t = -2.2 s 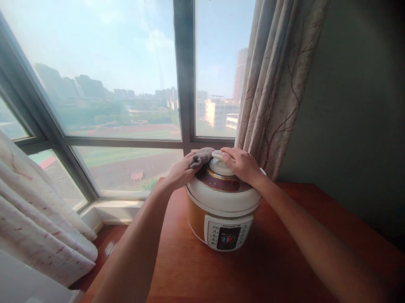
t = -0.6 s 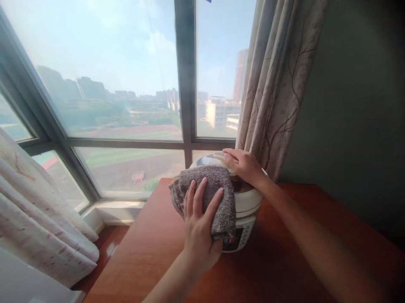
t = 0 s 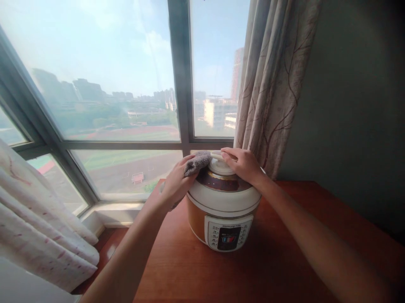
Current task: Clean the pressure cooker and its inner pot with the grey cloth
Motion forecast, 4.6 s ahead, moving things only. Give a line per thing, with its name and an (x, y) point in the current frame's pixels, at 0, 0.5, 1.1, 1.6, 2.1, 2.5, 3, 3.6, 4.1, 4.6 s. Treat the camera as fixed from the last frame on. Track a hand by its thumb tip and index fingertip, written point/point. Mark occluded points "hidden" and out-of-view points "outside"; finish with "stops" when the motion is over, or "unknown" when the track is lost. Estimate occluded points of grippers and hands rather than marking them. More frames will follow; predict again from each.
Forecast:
grey cloth: (197, 164) (208, 150) (203, 150) (197, 163) (216, 201) (216, 200) (194, 165) (198, 182) (208, 195) (233, 203)
left hand: (199, 169)/(203, 158) (217, 153)/(215, 155) (212, 152)/(212, 153) (199, 171)/(201, 157) (242, 235)/(245, 200) (232, 228)/(240, 195) (193, 170)/(195, 156) (214, 202)/(210, 174) (231, 218)/(225, 185) (271, 233)/(262, 192)
right hand: (223, 154)/(219, 152) (223, 154)/(219, 151) (222, 154)/(220, 150) (222, 154)/(220, 150) (234, 142)/(227, 149) (243, 140)/(234, 147) (242, 142)/(234, 148) (245, 142)/(236, 146) (269, 194)/(256, 198) (268, 222)/(261, 203)

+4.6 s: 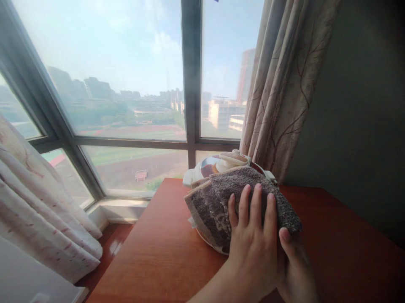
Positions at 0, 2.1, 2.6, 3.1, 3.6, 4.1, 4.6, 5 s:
grey cloth: (242, 206) (248, 205) (243, 208) (270, 175) (250, 205) (217, 195) (226, 217) (254, 219)
left hand: (282, 240)/(274, 197) (192, 174)/(195, 167) (192, 174)/(196, 170) (194, 175)/(197, 170) (193, 175)/(197, 170) (202, 184)/(196, 174) unknown
right hand: (279, 228)/(271, 209) (238, 227)/(221, 204) (235, 230)/(223, 207) (268, 175)/(266, 167) (229, 225)/(224, 197) (183, 202)/(182, 185) (207, 238)/(196, 220) (249, 236)/(245, 216)

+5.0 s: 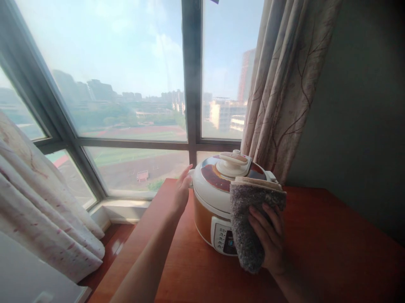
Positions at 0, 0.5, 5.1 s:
grey cloth: (256, 219) (269, 169) (236, 159)
right hand: (250, 236)/(246, 217) (261, 167)/(260, 167) (215, 168)/(209, 164)

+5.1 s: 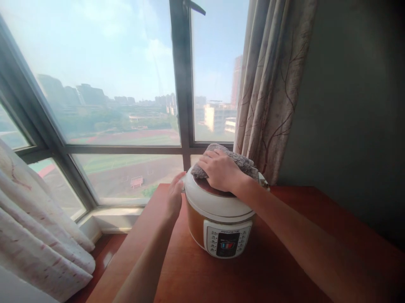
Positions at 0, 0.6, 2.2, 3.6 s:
grey cloth: (227, 162) (235, 167) (251, 163) (265, 178)
right hand: (206, 172)/(201, 168) (239, 182)/(225, 164) (244, 162)/(244, 169) (255, 166)/(257, 173)

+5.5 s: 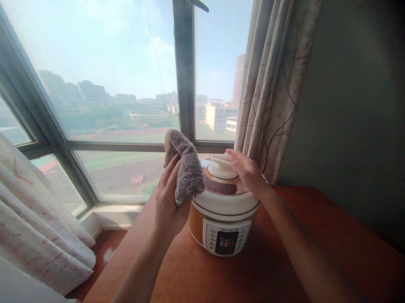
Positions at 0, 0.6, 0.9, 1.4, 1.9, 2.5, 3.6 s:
grey cloth: hidden (213, 203) (194, 174) (189, 173) (199, 177) (213, 152) (192, 172)
right hand: (230, 157)/(225, 152) (233, 154)/(224, 155) (236, 153)/(225, 153) (236, 155)/(227, 151) (237, 158)/(234, 144) (237, 156)/(241, 140) (235, 153)/(234, 145)

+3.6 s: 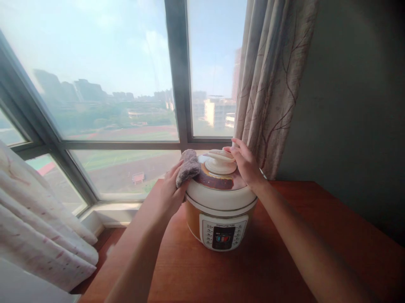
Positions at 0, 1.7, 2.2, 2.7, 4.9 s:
grey cloth: (187, 168) hidden (178, 203) (179, 205) (186, 181)
right hand: (231, 148)/(230, 140) (223, 160)/(221, 151) (223, 163)/(222, 151) stops

